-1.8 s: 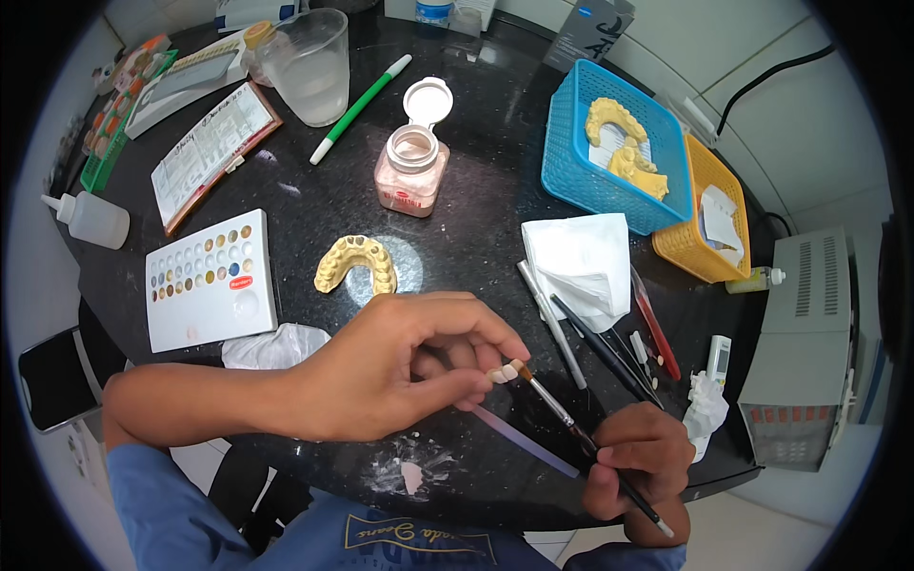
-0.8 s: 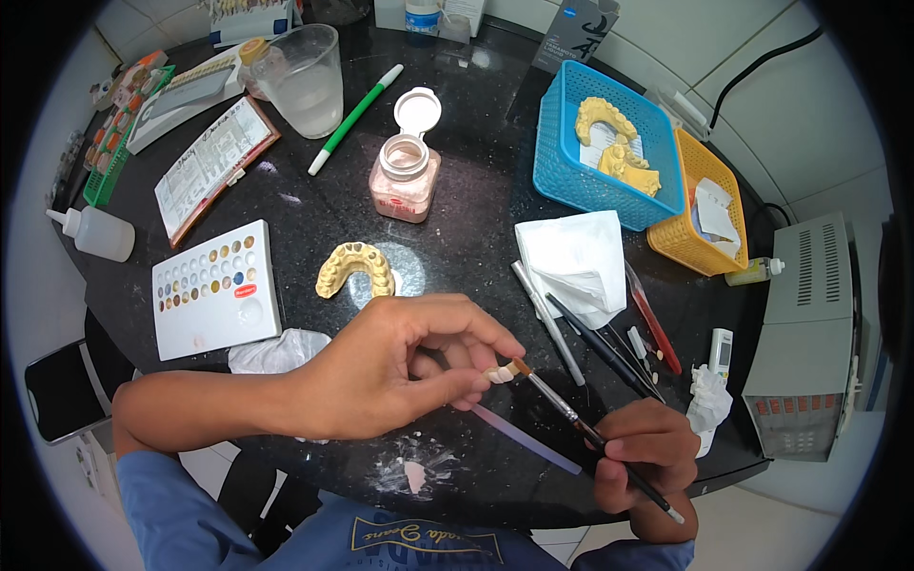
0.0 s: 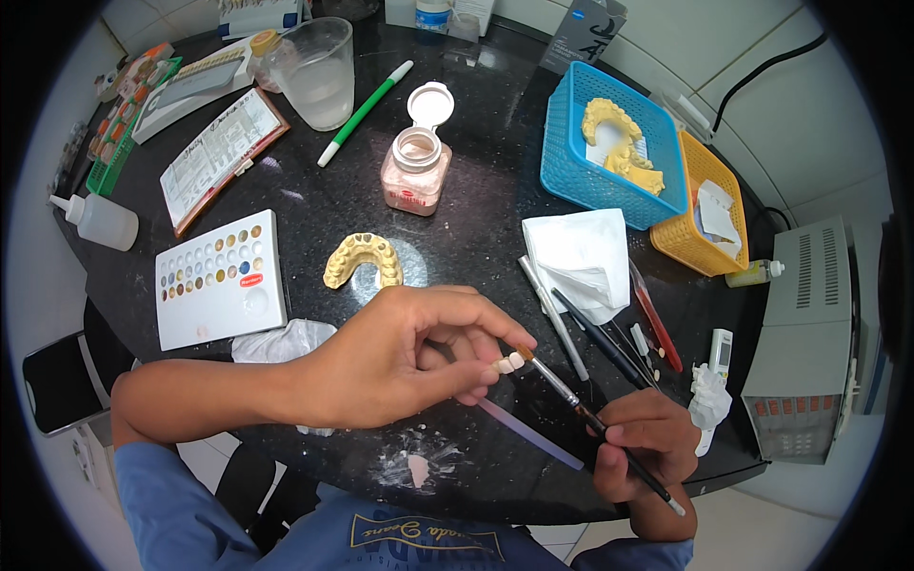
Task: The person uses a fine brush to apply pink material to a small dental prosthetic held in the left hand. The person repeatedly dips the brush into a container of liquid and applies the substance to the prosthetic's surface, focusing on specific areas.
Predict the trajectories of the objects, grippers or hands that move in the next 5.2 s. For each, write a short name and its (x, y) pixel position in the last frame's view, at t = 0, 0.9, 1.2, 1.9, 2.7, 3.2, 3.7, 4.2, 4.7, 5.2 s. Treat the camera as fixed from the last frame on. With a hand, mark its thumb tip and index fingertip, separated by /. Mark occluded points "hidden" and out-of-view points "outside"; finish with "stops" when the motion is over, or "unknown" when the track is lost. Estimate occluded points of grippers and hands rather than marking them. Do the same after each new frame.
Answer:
small white dental bridge: (510, 363) (510, 359) (509, 352) (511, 355) (512, 356) (509, 354) (512, 345) (510, 355) (510, 351) (512, 342)

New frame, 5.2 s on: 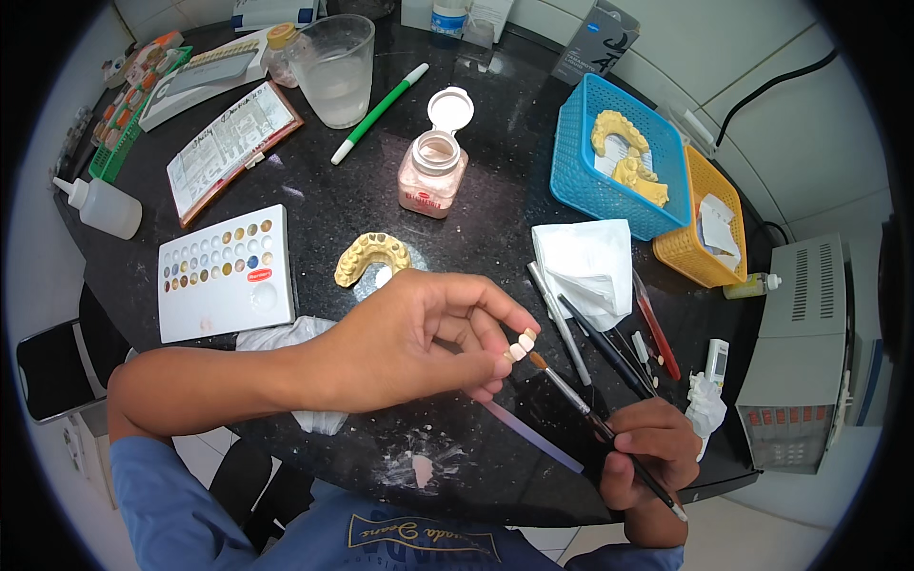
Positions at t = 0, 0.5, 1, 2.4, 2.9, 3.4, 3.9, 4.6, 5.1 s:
small white dental bridge: (521, 345) (522, 354) (523, 348) (524, 345) (524, 337) (438, 442) (419, 485) (360, 496) (354, 487)
black brush with silver ferrule and brown bristles: (606, 433) (595, 432) (599, 433) (597, 435) (783, 432) (554, 372) (558, 362) stops
dark blue fine brush: (604, 344) (604, 344) (604, 344) (604, 344) (604, 344) (604, 344) (612, 326) outside outside
left hand: (504, 370)/(524, 332) (506, 383)/(527, 341) (509, 377)/(526, 337) (509, 369)/(526, 333) (502, 366)/(522, 322) (417, 462)/(428, 418) (404, 497)/(421, 469) (357, 512)/(364, 479) (342, 497)/(352, 467)
right hand: (599, 448)/(620, 436) (586, 451)/(611, 440) (591, 448)/(614, 437) (591, 450)/(614, 438) (785, 415)/(786, 391) (580, 389)/(603, 364) (633, 355)/(640, 346) outside (361, 27)/(399, 17)

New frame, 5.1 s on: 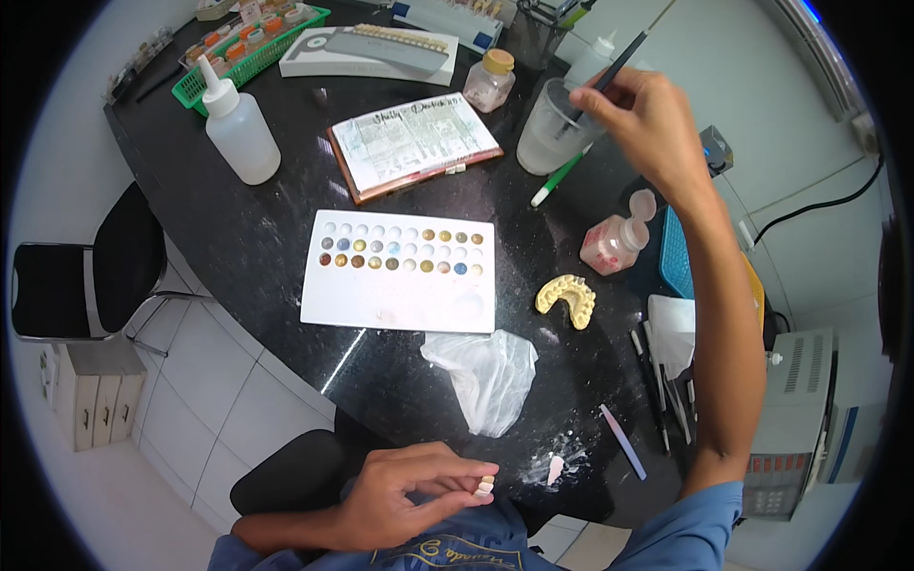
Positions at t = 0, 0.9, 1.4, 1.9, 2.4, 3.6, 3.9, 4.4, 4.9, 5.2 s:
small white dental bridge: (484, 485) (478, 473) (485, 478) (529, 449) (529, 444) (556, 461) (547, 446) (531, 432) (536, 432) (545, 441)
dark blue fine brush: (611, 73) (595, 446) (643, 479) (631, 501) (637, 401) stops
pink-purple mixing spatula: (624, 443) (624, 443) (624, 443) (624, 443) (624, 443) (594, 102) (730, 319) (592, 471) (749, 310) (614, 90)
left hand: (466, 497)/(488, 467) (466, 486)/(486, 456) (472, 488)/(493, 461) (508, 458)/(532, 432) (507, 454)/(535, 428) (532, 466)/(569, 425) (519, 457)/(553, 413) (520, 448)/(536, 412) (521, 445)/(542, 416) (527, 455)/(553, 425)
right hand: (579, 96)/(598, 98) (567, 434)/(567, 421) (628, 468)/(621, 449) (606, 495)/(608, 480) (639, 432)/(653, 410) (623, 91)/(616, 84) (759, 339)/(753, 323) (603, 476)/(607, 466) (754, 316)/(755, 295) (634, 83)/(629, 75)

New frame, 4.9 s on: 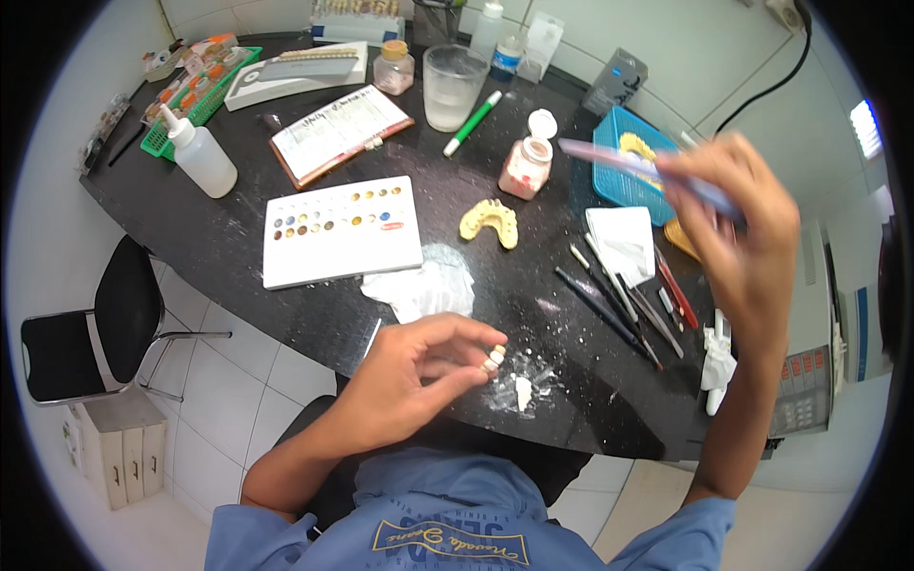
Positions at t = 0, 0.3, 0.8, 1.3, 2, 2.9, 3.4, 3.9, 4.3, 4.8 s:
small white dental bridge: (494, 358) (503, 365) (509, 379) (482, 360) (470, 361) (505, 355) (513, 357) (525, 364) (520, 360) (514, 362)
pink-purple mixing spatula: (657, 173) (491, 40) (522, 21) (577, 393) (568, 391) (567, 418) (566, 404) (579, 399) (570, 392) (560, 396)
left hand: (481, 374)/(497, 341) (488, 382)/(508, 347) (487, 392)/(512, 359) (470, 376)/(483, 335) (467, 382)/(470, 341) (500, 375)/(507, 335) (501, 373)/(517, 335) (504, 380)/(522, 345) (507, 379)/(521, 342) (503, 380)/(516, 341)
right hand: (679, 186)/(666, 162) (509, 29)/(504, 24) (552, 17)/(537, 1) (598, 409)/(593, 386) (586, 400)/(576, 386) (586, 435)/(573, 414) (584, 424)/(578, 400) (604, 410)/(593, 390) (594, 409)/(582, 387) (585, 413)/(571, 393)

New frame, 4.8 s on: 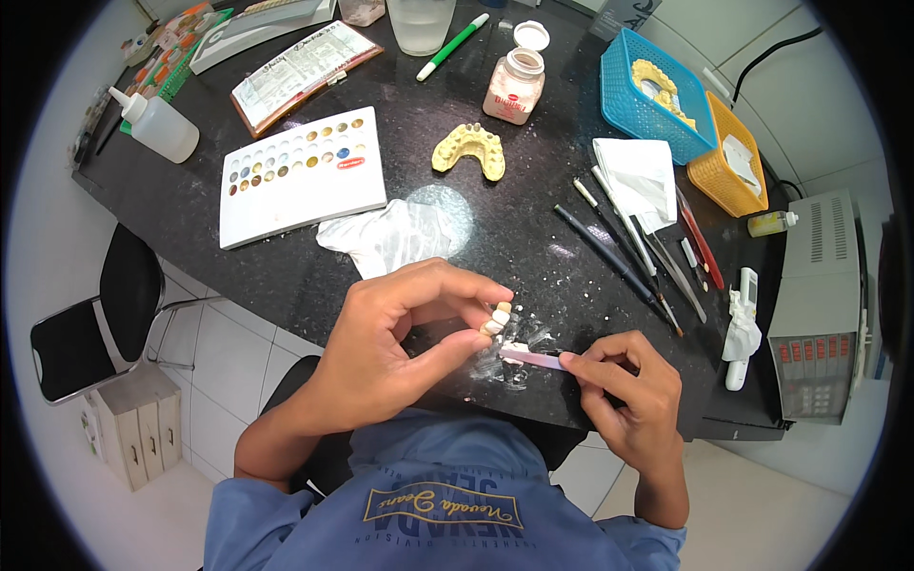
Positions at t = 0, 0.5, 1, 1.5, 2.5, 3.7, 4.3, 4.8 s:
small white dental bridge: (497, 320) (497, 312) (492, 307) (489, 301) (517, 327) (486, 293) (490, 299) (493, 303)
pink-purple mixing spatula: (557, 363) (567, 340) (574, 368) (566, 364) outside (578, 367) (561, 362) (563, 385)
left hand: (484, 342)/(500, 294) (487, 338)/(500, 291) (485, 331)/(496, 281) (483, 328)/(491, 276) (499, 344)/(524, 301) (479, 320)/(482, 270) (480, 322)/(490, 275) (483, 326)/(495, 276)
right hand: (588, 381)/(571, 358) (601, 349)/(582, 326) (601, 384)/(589, 360) (594, 380)/(584, 360) outside (601, 380)/(593, 357) (594, 380)/(580, 355) (593, 395)/(576, 373)

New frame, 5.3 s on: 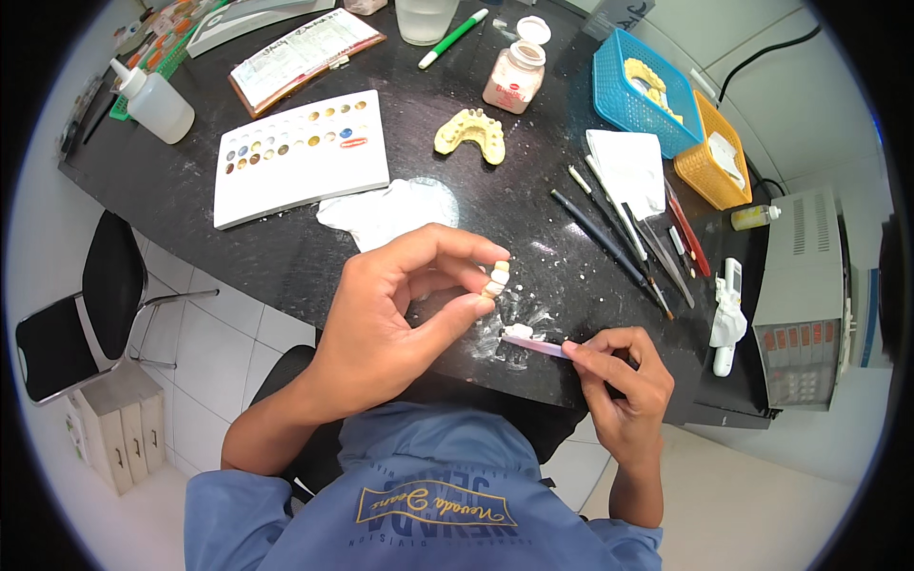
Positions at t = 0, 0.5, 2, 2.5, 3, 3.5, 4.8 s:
pink-purple mixing spatula: (557, 351) (658, 298) (585, 209) (581, 342) (570, 350) (578, 342) (560, 384)
left hand: (487, 304)/(496, 257) (496, 307)/(511, 267) (495, 312)/(510, 267) (490, 315)/(498, 265) (488, 317)/(500, 270) stops
right hand: (581, 369)/(571, 345) (670, 310)/(671, 283) (621, 227)/(599, 191) (600, 356)/(596, 334) (593, 365)/(588, 342) (594, 360)/(588, 333) (568, 413)/(571, 387)

